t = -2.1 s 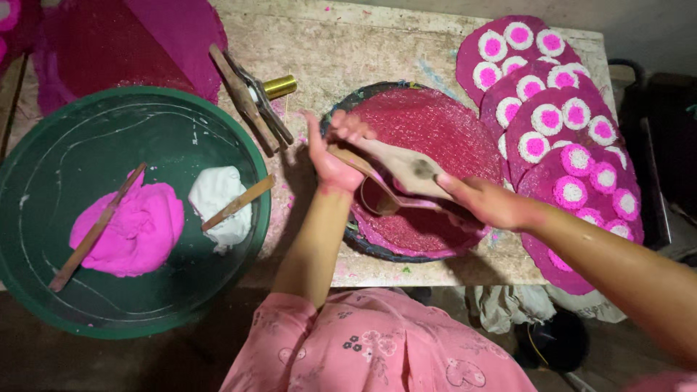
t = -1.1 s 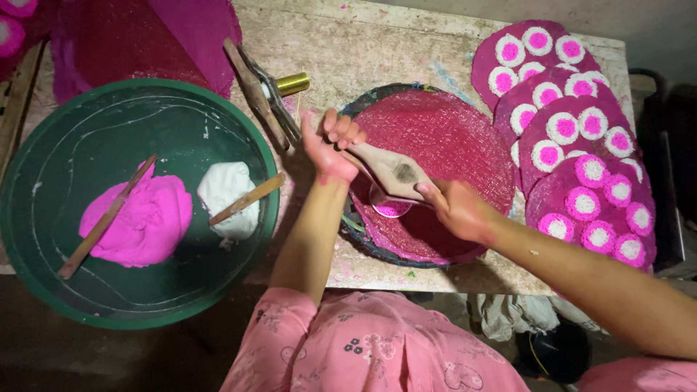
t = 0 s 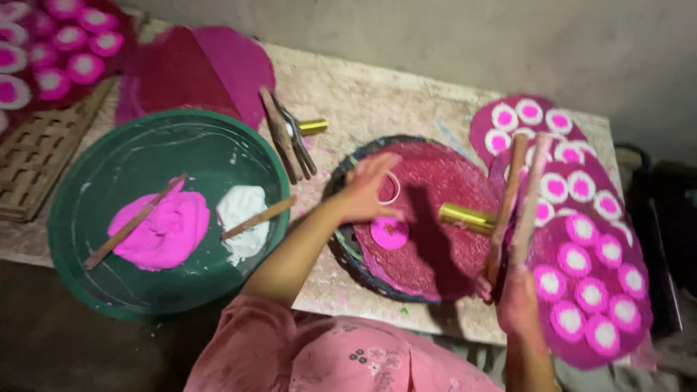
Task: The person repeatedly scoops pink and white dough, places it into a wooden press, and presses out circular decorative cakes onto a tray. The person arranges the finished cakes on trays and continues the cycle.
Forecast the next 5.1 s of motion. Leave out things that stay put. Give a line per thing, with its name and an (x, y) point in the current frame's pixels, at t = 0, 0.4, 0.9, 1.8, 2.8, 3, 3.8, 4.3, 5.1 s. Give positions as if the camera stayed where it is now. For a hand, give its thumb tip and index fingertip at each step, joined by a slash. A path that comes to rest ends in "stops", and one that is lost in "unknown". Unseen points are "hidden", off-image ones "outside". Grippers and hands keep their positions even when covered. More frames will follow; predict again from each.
wooden dough press with brass nozzle: (514, 218) (327, 296) (215, 307) (89, 196) (103, 195) (74, 192) (86, 198) (102, 176) (166, 208)
pink-stained wooden spatula: (134, 223) (134, 223) (134, 223) (177, 197) (204, 227) (212, 204) (187, 181) (170, 172) (226, 194)
left hand: (398, 221)/(398, 155) (350, 316)/(368, 262) (171, 331)/(201, 279) (120, 212)/(123, 214) (125, 209)/(126, 212) (100, 196)/(53, 172) (123, 203)/(92, 177) (133, 184)/(95, 157) (186, 226)/(171, 187)
right hand: (525, 264)/(487, 269) (371, 305)/(368, 254) (296, 302)/(283, 274) (161, 234)/(169, 225) (216, 240)/(196, 229) (220, 206)/(206, 205) (223, 192)/(191, 176) (183, 200)/(162, 181) (187, 230)/(176, 214)

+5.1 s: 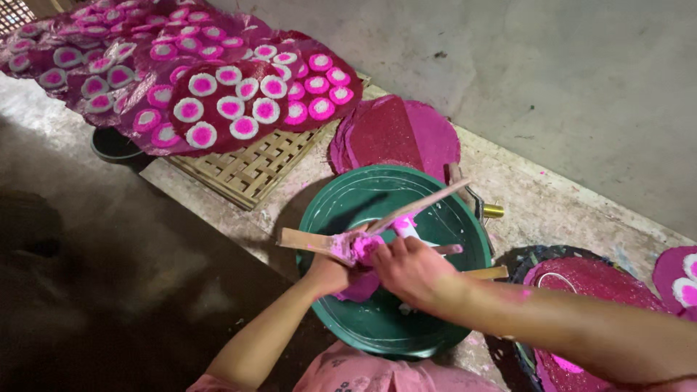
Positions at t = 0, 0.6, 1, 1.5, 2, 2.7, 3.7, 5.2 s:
wooden dough press with brass nozzle: (359, 240) (355, 230) (335, 228) (322, 207) (343, 199) (318, 200) (277, 196) (646, 360)
pink-stained wooden spatula: (430, 250) (421, 230) (402, 232) (398, 220) (386, 217) (422, 220) (377, 255) (351, 270)
left hand: (370, 261)/(369, 224) (369, 252)/(367, 215) (345, 237)/(347, 208) (341, 216)/(332, 185) (353, 212)/(349, 185) (321, 230)/(330, 215) (290, 229)/(295, 213) (535, 287)/(524, 245)
right hand: (392, 270)/(387, 253) (403, 252)/(398, 239) (441, 253)/(427, 239) (419, 242)/(401, 219) (394, 234)/(386, 210) (428, 233)/(413, 213) (379, 267)/(371, 256) outside

